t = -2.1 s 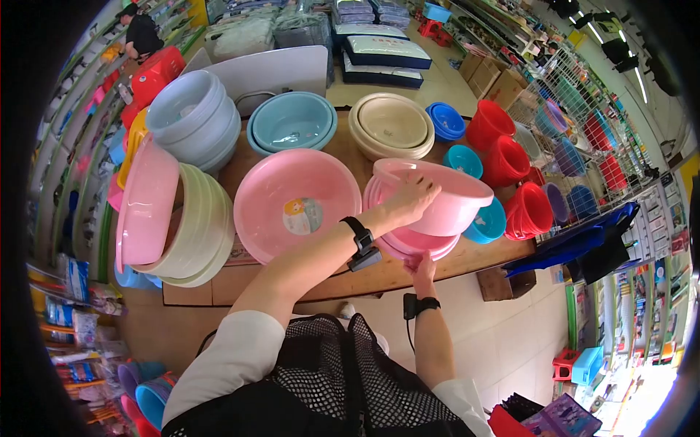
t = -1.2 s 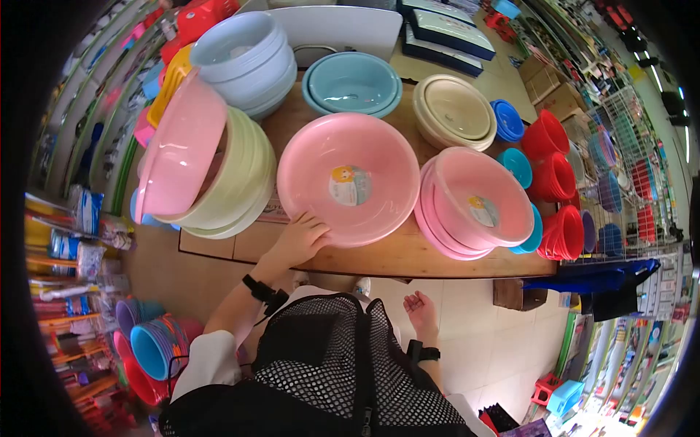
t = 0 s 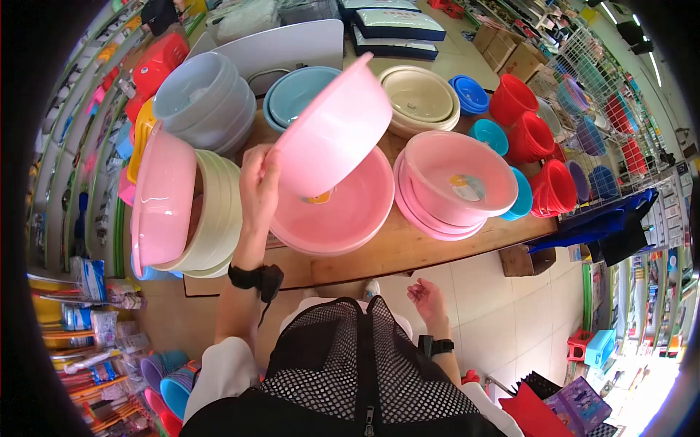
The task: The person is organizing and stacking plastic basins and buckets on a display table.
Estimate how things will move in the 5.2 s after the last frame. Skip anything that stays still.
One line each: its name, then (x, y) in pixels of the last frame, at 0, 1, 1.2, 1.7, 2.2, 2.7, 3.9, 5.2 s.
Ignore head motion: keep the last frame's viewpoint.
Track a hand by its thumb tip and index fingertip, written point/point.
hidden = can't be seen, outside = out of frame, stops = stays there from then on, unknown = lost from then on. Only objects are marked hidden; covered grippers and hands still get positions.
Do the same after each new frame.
pink plastic basin: (331, 129) (464, 175) (461, 175) (461, 175) (461, 175) (461, 175) hidden hidden
pink plastic basin: (337, 210) (337, 210) (337, 210) (318, 191) (328, 135) (458, 136) (466, 174) (466, 174)
pink plastic basin: hidden hidden hidden hidden (353, 205) (353, 205) (333, 187) (428, 97)
left hand: (280, 154)/(282, 151) (436, 214)/(443, 194) (369, 235)/(374, 218) (319, 250)/(323, 239) (288, 146)/(288, 143) (446, 150)/(439, 144) (333, 253)/(334, 240) (377, 111)/(380, 106)
right hand: (424, 281)/(420, 282) (435, 297)/(430, 296) (431, 292)/(427, 292) (422, 283)/(417, 283) (427, 286)/(422, 286) (435, 294)/(430, 294) (427, 293)/(422, 293) (428, 288)/(423, 287)

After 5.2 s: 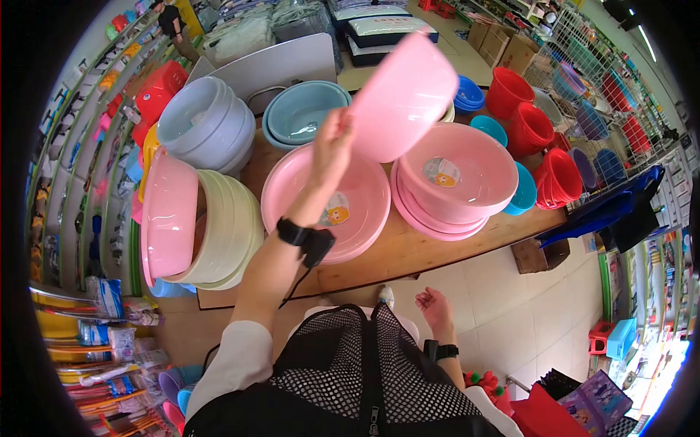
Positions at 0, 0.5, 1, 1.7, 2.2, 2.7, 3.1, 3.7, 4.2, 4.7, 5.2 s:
pink plastic basin: (401, 98) (475, 160) (458, 171) (458, 171) (458, 171) (458, 171) (458, 171) hidden hidden hidden hidden
pink plastic basin: (334, 205) (334, 205) (334, 205) (322, 195) (322, 167) (404, 121) (448, 135) (458, 171) stops
pink plastic basin: hidden hidden hidden hidden (335, 202) (335, 202) (335, 202) (335, 202) (327, 187) (345, 183) (446, 120)
left hand: (352, 119)/(356, 113) (455, 185)/(458, 171) (397, 208)/(398, 186) (316, 256)/(321, 245) (285, 180)/(284, 174) (389, 138)/(382, 134) (456, 171)/(463, 161) (363, 236)/(363, 224) (321, 258)/(323, 248) (277, 182)/(286, 188) (388, 128)/(387, 124)

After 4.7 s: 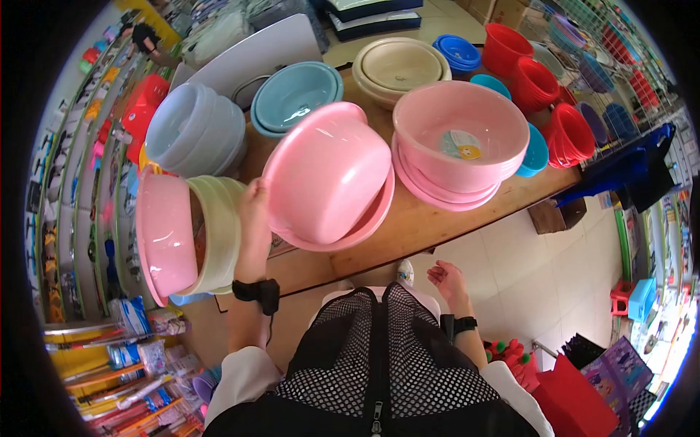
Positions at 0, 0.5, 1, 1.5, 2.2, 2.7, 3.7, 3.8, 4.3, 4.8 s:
pink plastic basin: (327, 175) (434, 85) (464, 99) (458, 101) (456, 170) stops
pink plastic basin: (370, 222) (370, 222) (370, 222) (370, 222) (370, 222) (322, 187) (303, 97) (333, 72) (441, 90) (460, 91)
left hand: (265, 180)/(277, 184) (372, 103)/(371, 99) (471, 141)/(474, 133) (443, 151)/(450, 138) (370, 198)/(367, 183) (334, 251)/(334, 239) (252, 129)/(259, 123) (273, 111)/(279, 105) (447, 116)/(454, 113) (459, 136)/(467, 128)
right hand: (442, 263)/(438, 263) (455, 275)/(451, 275) (458, 281)/(454, 281) (453, 278)/(449, 277) (453, 280)/(450, 279) (443, 270)/(439, 271) (448, 272)/(443, 272) (449, 273)/(444, 273) (455, 280)/(451, 280) (456, 285)/(452, 285)

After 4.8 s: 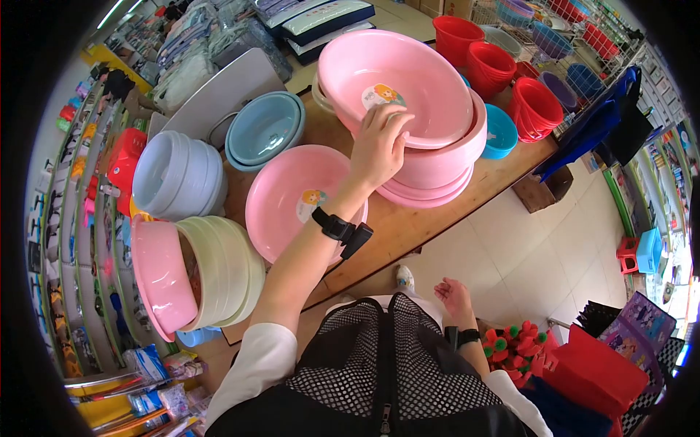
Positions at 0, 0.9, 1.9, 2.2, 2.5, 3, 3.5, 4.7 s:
pink plastic basin: (395, 90) (412, 101) (413, 102) (413, 102) (413, 102) (413, 102) (413, 102) (366, 63)
left hand: (405, 132)/(410, 123) (360, 128)/(354, 115) (299, 232)/(286, 223) (287, 271)/(284, 271) (287, 267)/(287, 267) (272, 265)/(274, 264) (282, 287)/(282, 285) (289, 125)/(297, 120)
right hand: (449, 279)/(445, 280) (447, 278)/(443, 279) (450, 283)/(446, 283) (438, 274)/(435, 276) (424, 258)/(421, 260) (427, 266)/(423, 268) (427, 267)/(423, 269) (452, 276)/(448, 277)

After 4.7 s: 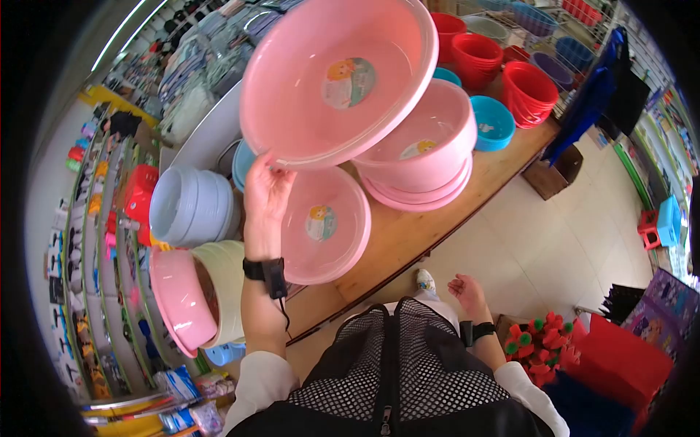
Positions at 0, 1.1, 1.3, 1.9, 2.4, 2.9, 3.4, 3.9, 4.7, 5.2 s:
pink plastic basin: (424, 140) (424, 140) (424, 140) (424, 140) (424, 140) (424, 140) (409, 132) (408, 131) (337, 158) (275, 228)
pink plastic basin: (339, 79) (307, 221) (310, 224) (310, 224) (310, 224) (310, 224) (310, 224) (310, 224) (310, 224) hidden
left hand: (270, 153)/(278, 147) (274, 281)/(272, 279) (274, 294)/(268, 293) (305, 287)/(300, 275) (306, 287)/(301, 274) (329, 210)/(319, 203) (367, 156)/(371, 157) (366, 158)/(370, 159) (292, 209)/(283, 191) (253, 266)/(239, 258)
right hand: (461, 276)/(457, 277) (433, 269)/(431, 271) (430, 271)/(428, 273) (413, 287)/(412, 288) (443, 284)/(442, 284) (483, 118)/(483, 124) (458, 101)/(469, 101) (460, 102)/(457, 99) (433, 145)/(429, 123) (326, 200)/(321, 183)

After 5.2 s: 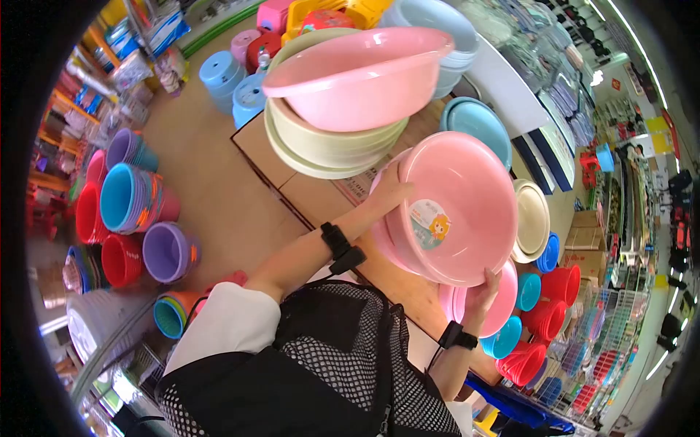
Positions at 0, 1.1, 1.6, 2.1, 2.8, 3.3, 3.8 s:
pink plastic basin: (456, 209) (442, 211) stops
pink plastic basin: (355, 79) (355, 79) (355, 79) (364, 72) (451, 71) (466, 193) (438, 208)
left hand: (417, 186)/(415, 157) (403, 201)/(398, 182) (371, 180)/(380, 171) (282, 98)/(314, 85) (412, 103)/(449, 61) (438, 200)/(450, 194) (398, 225)/(397, 220)
right hand: (489, 271)/(496, 257) (468, 258)/(472, 257) (461, 261)/(469, 263) (455, 261)/(459, 258) (455, 260)/(464, 256) (470, 265)/(472, 260) (471, 268)/(476, 262)

